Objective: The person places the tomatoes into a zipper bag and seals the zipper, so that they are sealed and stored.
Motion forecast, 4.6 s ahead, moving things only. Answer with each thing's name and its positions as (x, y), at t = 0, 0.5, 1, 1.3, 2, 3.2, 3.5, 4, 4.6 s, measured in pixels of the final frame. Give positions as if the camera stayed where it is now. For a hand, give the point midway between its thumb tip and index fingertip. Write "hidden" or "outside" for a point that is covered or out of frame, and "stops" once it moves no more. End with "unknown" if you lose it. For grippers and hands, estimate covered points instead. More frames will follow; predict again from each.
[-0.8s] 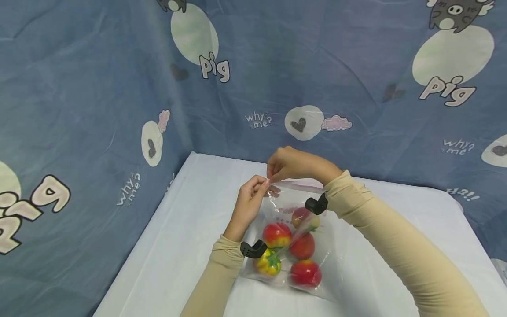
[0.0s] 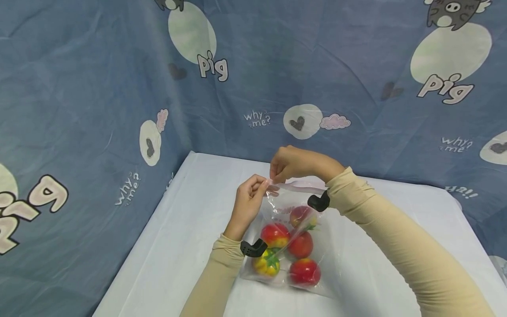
left hand: (263, 183) (261, 182) (260, 183) (259, 182) (257, 182) (252, 180) stops
right hand: (267, 182) (275, 184) (280, 186) (282, 186) (291, 187) (307, 191) (310, 191) (313, 193) (317, 193)

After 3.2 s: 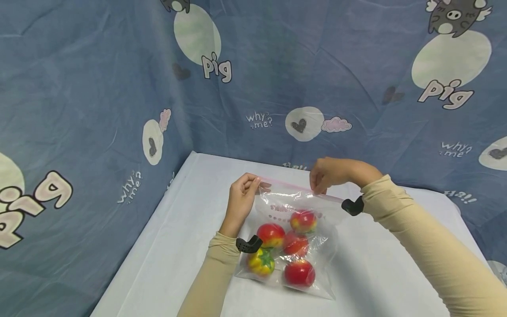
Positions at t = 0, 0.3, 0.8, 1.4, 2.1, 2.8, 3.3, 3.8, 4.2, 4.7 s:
right hand: (308, 193) (311, 193) (315, 194) (318, 195) (325, 197) (334, 199) (335, 199) (332, 202) (325, 200) (321, 199)

